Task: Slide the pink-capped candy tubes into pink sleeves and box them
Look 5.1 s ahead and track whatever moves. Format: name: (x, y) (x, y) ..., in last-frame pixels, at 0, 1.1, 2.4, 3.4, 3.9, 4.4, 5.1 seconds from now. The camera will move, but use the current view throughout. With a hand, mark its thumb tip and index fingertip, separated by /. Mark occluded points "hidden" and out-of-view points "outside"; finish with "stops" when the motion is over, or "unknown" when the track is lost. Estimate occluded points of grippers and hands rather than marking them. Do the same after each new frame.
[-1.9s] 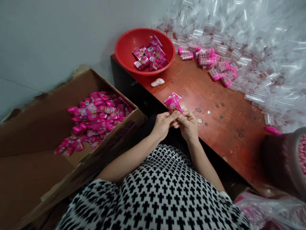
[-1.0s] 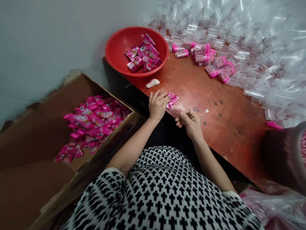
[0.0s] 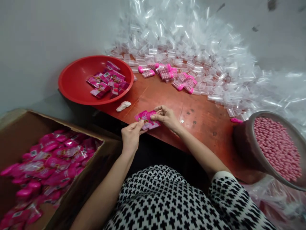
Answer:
pink printed sleeve: (147, 118) (139, 123) (138, 124) (147, 120) (146, 122) (142, 123) hidden
pink-capped candy tube: hidden (188, 90) (155, 136) (155, 132) (153, 131) (151, 134) hidden
left hand: (145, 120)/(145, 123) (139, 125)/(139, 126) (140, 123)/(141, 125) (153, 126)/(152, 132) (153, 126)/(152, 130) (151, 128)/(151, 130) (123, 127)/(119, 121)
right hand: (152, 115)/(155, 111) (185, 91)/(186, 89) (153, 140)/(156, 138) (153, 137)/(156, 137) (152, 137)/(155, 136) (156, 139)/(156, 134) (159, 129)/(160, 133)

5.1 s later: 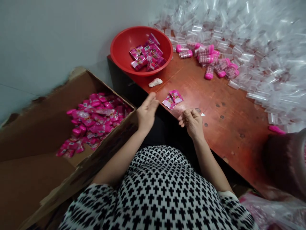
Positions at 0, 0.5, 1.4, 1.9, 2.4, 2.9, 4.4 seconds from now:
pink printed sleeve: (176, 96) (176, 97) (176, 101) (170, 100) (173, 101) (180, 101) hidden
pink-capped candy tube: hidden hidden (212, 73) (210, 89) (181, 114) (182, 112) hidden
left hand: (156, 98)/(152, 92) (178, 99)/(180, 96) (177, 101)/(175, 104) (171, 97)/(170, 101) (177, 100)/(176, 102) (185, 105)/(181, 108) (183, 112)/(180, 117)
right hand: (187, 110)/(185, 114) (188, 101)/(189, 104) (209, 73)/(203, 69) (207, 86)/(206, 87) (180, 117)/(178, 116) (180, 117)/(179, 117) (166, 118)/(170, 114)

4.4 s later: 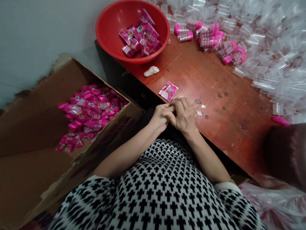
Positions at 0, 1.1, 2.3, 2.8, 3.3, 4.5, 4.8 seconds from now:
pink printed sleeve: hidden (175, 90) (174, 92) (180, 98) (183, 94) stops
left hand: (182, 104)/(178, 109) (182, 96)/(178, 101) (184, 101)/(180, 106) (189, 111)/(187, 112) (177, 105)/(178, 101) (173, 104)/(175, 107) (173, 104)/(175, 106)
right hand: (163, 111)/(168, 105) (177, 111)/(181, 111) (178, 114)/(178, 116) (178, 118)/(178, 122) (182, 116)/(181, 118) (180, 115)/(180, 119) (180, 114)/(180, 118)

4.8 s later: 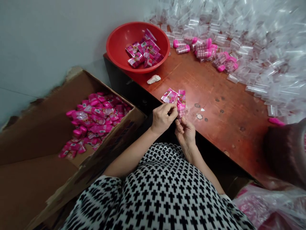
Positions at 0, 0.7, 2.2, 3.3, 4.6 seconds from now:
pink printed sleeve: (181, 98) (180, 99) (173, 101) (176, 106) hidden
pink-capped candy tube: (181, 111) (180, 111) (177, 115) (180, 122) (173, 46)
left hand: (175, 108)/(177, 110) (176, 108)/(177, 107) (174, 102)/(173, 105) (178, 111)/(174, 116) (166, 103)/(166, 104)
right hand: (181, 117)/(182, 120) (180, 117)/(178, 117) (177, 121)/(177, 124) (181, 121)/(179, 121) (172, 43)/(170, 47)

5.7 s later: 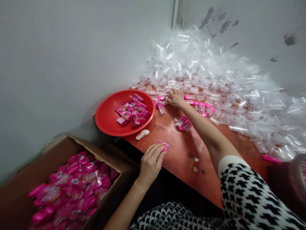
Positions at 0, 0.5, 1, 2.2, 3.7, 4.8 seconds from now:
pink-capped candy tube: hidden hidden hidden (182, 155) (179, 161) (179, 161)
pink-capped candy tube: hidden hidden hidden (197, 147) (197, 152) (201, 152)
left hand: (164, 152)/(167, 147) (164, 148)/(167, 142) (160, 148)/(163, 142) (156, 158)/(156, 151) (162, 154)/(163, 152) (162, 155)/(163, 152)
right hand: (166, 99)/(167, 93) (167, 105)/(167, 103) (163, 98)/(159, 97) (186, 141)/(180, 142) (192, 154)/(189, 149) (177, 174)/(175, 172)

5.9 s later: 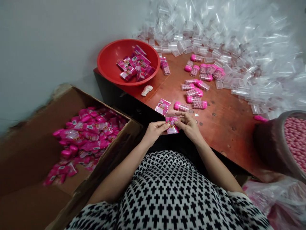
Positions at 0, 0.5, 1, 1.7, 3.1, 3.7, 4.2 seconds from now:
pink printed sleeve: (172, 125) (164, 120) (162, 111) (175, 109) (173, 114) (171, 107) (169, 108)
pink-capped candy tube: (181, 107) (180, 107) (178, 123) (178, 122) (175, 128) (175, 122) (175, 121)
left hand: (170, 125)/(172, 125) (167, 120)/(166, 122) (163, 110)/(163, 113) (177, 111)/(175, 115) (178, 120)/(177, 126) (174, 114)/(174, 116) (175, 113)/(174, 117)
right hand: (175, 122)/(176, 115) (184, 107)/(183, 103) (179, 127)/(179, 126) (177, 126)/(179, 126) (184, 108)/(183, 108) (177, 127)/(178, 125) (176, 128)/(179, 126)

